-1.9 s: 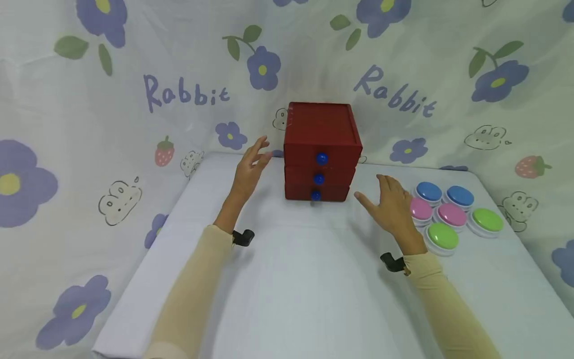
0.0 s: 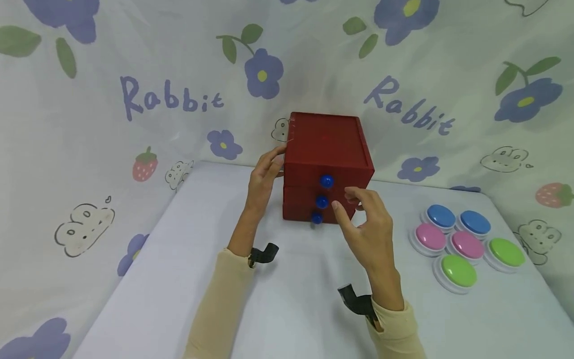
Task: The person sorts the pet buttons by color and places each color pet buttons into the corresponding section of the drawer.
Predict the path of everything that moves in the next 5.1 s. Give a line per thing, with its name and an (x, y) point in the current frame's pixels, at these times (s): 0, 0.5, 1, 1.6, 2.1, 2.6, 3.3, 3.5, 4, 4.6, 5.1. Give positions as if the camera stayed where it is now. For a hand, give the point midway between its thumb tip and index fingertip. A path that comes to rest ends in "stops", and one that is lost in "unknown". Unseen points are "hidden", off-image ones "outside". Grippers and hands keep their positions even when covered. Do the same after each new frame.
red drawer with blue knob: (327, 177) (327, 177) (327, 177) (328, 177) (329, 179) (329, 183) (329, 189) (329, 191) (329, 193) (329, 196) (330, 198)
right hand: (330, 198) (326, 189) (323, 186) (319, 188) (319, 190) (320, 196) (320, 204) (320, 206) (320, 210) (320, 217) (322, 221)

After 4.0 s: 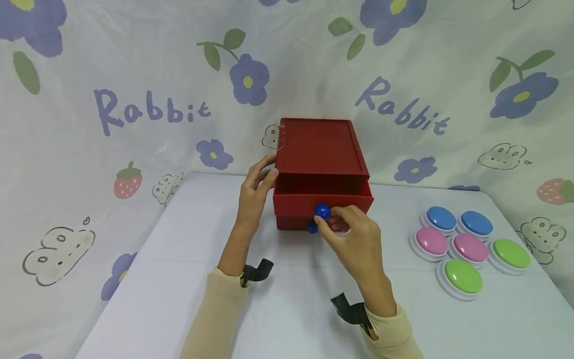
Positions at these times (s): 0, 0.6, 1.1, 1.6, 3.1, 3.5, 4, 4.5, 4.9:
red drawer with blue knob: (322, 200) (323, 204) (323, 207) (324, 209) (325, 219) stops
right hand: (313, 220) (314, 227) (315, 232) (316, 238) (318, 257) (321, 263) (324, 270) (417, 251) (455, 269)

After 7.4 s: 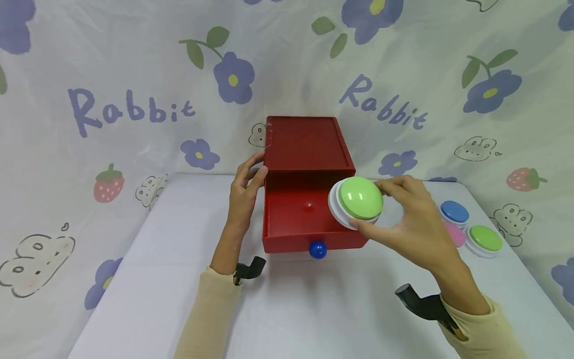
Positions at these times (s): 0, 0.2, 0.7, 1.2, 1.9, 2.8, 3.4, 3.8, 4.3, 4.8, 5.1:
green pet button with white base: (358, 201) (337, 200) (305, 204) (296, 218) stops
right hand: (354, 207) (333, 208) (300, 211) (302, 202) (372, 212) (428, 234) (464, 238) (478, 242) (484, 247) (485, 246) (490, 248)

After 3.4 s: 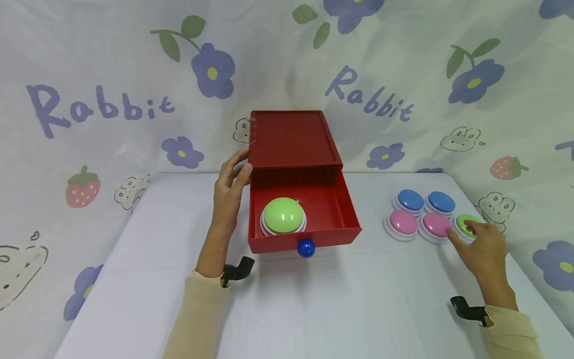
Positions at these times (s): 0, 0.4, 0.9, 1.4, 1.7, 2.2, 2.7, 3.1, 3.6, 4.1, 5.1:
green pet button with white base: (467, 226) (469, 227) (470, 227) (469, 227) (473, 229) (478, 225) (457, 216) (434, 211) (412, 209) (381, 204) (335, 195)
right hand: (451, 230) (464, 233) (470, 238) (471, 236) (476, 238) (481, 233) (460, 223) (436, 218) (411, 217) (382, 211) (338, 202)

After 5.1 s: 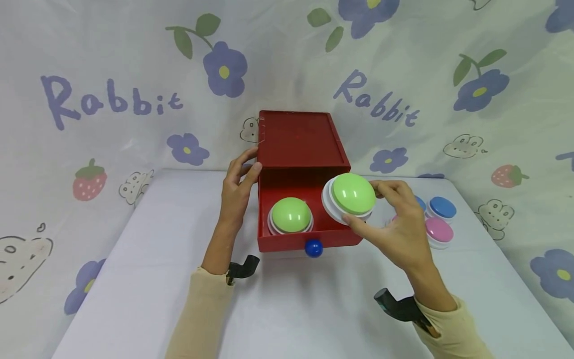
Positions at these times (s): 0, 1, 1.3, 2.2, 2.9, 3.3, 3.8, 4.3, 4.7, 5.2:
green pet button with white base: (351, 196) (338, 209) stops
right hand: (348, 204) (343, 206) (329, 226) (311, 261) (306, 257) (306, 251) (304, 246) (307, 239) (305, 237) (304, 234)

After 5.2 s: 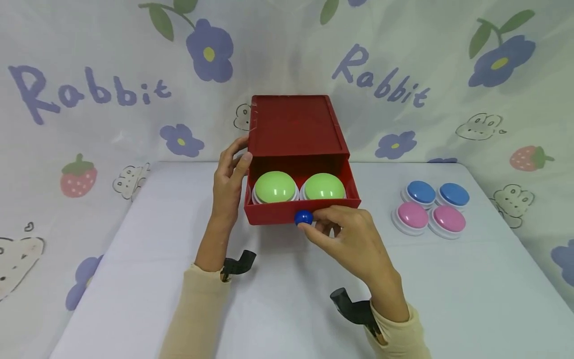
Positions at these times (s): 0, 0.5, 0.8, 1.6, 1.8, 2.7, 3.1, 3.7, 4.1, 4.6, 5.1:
red drawer with blue knob: (302, 201) (302, 201) (302, 200) (301, 195) (301, 194) (301, 189) (301, 186) (301, 181) (301, 179) (300, 176) (300, 172)
right hand: (297, 231) (297, 229) (298, 227) (297, 219) (296, 216) (296, 209) (296, 204) (294, 198) (294, 194) (293, 190) (294, 187)

